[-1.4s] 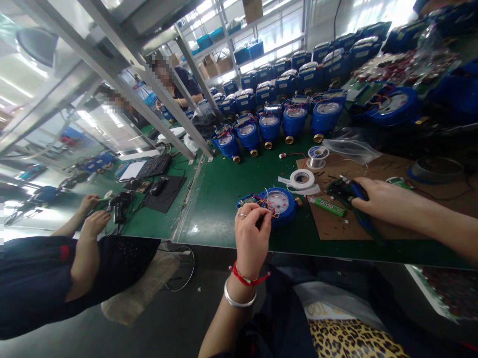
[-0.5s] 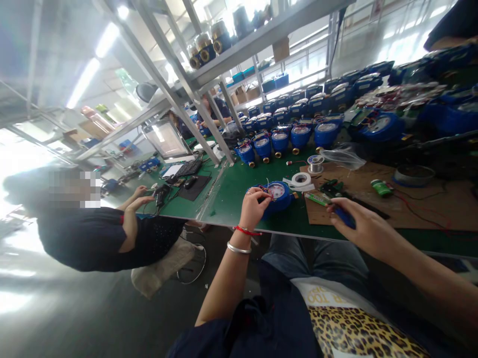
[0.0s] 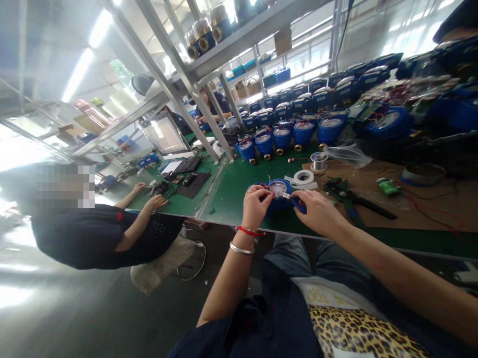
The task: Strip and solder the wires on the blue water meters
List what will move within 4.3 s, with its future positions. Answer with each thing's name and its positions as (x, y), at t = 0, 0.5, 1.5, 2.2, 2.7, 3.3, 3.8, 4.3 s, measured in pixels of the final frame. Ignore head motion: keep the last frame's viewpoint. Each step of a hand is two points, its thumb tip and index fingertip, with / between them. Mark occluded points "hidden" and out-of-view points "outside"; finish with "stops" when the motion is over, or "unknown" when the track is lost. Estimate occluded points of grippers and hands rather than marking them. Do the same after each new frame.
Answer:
blue-handled wire cutters: (296, 202) (291, 202) (291, 202) (291, 202) (290, 202) (299, 188) (287, 196) (287, 198)
right hand: (297, 206)/(291, 197) (291, 206)/(286, 197) (292, 205)/(287, 196) (292, 206)/(287, 198) (292, 206)/(286, 198) (300, 191)/(294, 184) (290, 198)/(284, 193) (289, 202)/(285, 197)

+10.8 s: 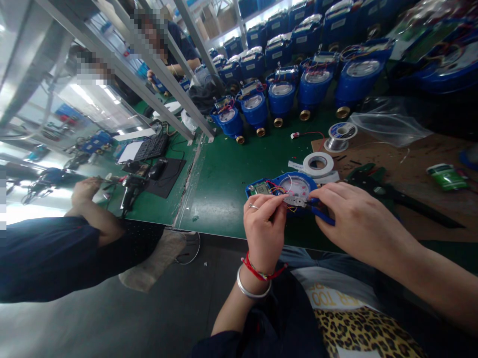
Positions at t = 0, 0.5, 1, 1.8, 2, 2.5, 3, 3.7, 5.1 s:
blue water meter with exposed wires: (285, 191) (285, 191) (285, 191) (285, 191) (285, 191) (285, 199) stops
blue-handled wire cutters: (316, 208) (314, 206) (419, 161) (394, 175) (402, 175) (421, 172) stops
left hand: (283, 202)/(290, 198) (284, 200)/(289, 198) (284, 198)/(288, 195) (259, 198)/(263, 186) (251, 187)/(251, 176) (252, 186)/(256, 187) (267, 210)/(261, 202) (267, 201)/(270, 192) (280, 182)/(278, 179)
right hand: (318, 211)/(310, 203) (320, 211)/(310, 199) (376, 186)/(374, 177) (379, 178)/(390, 164) unknown

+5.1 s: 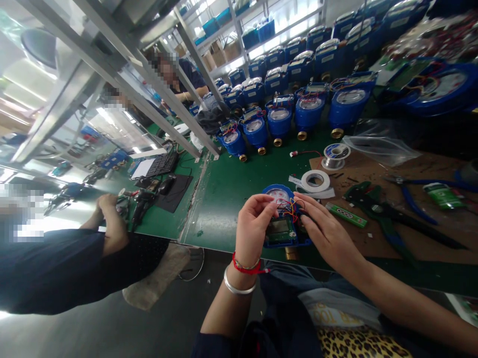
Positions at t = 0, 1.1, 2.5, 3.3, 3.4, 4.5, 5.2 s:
green and black wire stripper: (381, 209) (392, 225) (330, 237) (400, 209) (408, 209) (380, 205) (382, 212)
left hand: (277, 202)/(276, 199) (281, 211)/(281, 212) (282, 215)/(282, 216) (279, 213)/(280, 214) (280, 214)/(281, 217) (274, 211)/(269, 209) (274, 210)/(272, 208)
right hand: (301, 217)/(291, 200) (420, 251)/(355, 227) (315, 253)/(310, 255) (373, 227)/(361, 218) (381, 225)/(370, 217) (416, 203)/(407, 192) unknown

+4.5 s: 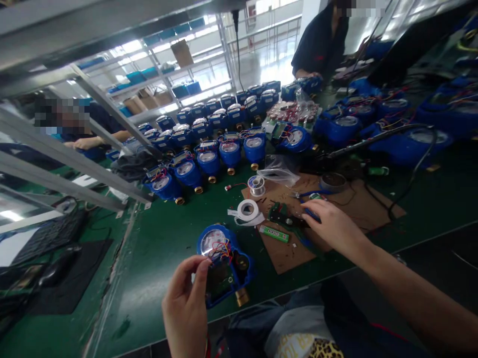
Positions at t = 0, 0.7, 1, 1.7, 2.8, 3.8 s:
round tin of soldering flux: (332, 183) hidden hidden (302, 200) (247, 253) (226, 233)
left hand: (206, 264)/(204, 260) (205, 263)/(205, 259) (204, 263)/(206, 259) (207, 260)/(204, 255) (221, 265)/(221, 267) (193, 268)/(200, 266)

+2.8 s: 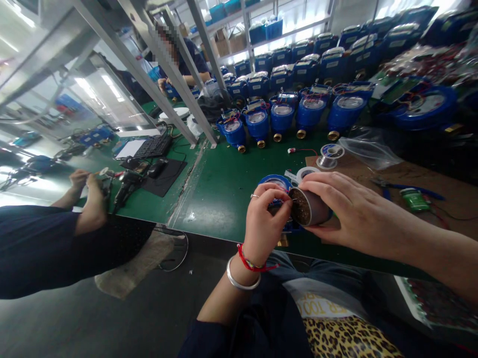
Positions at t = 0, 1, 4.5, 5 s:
round tin of soldering flux: (309, 207) (284, 183) (458, 186) (458, 186)
left hand: (291, 201)/(292, 202) (262, 195)/(265, 197) (281, 186)/(273, 189) (280, 187)/(273, 188)
right hand: (311, 221)/(299, 191) (285, 198)/(280, 168) unknown

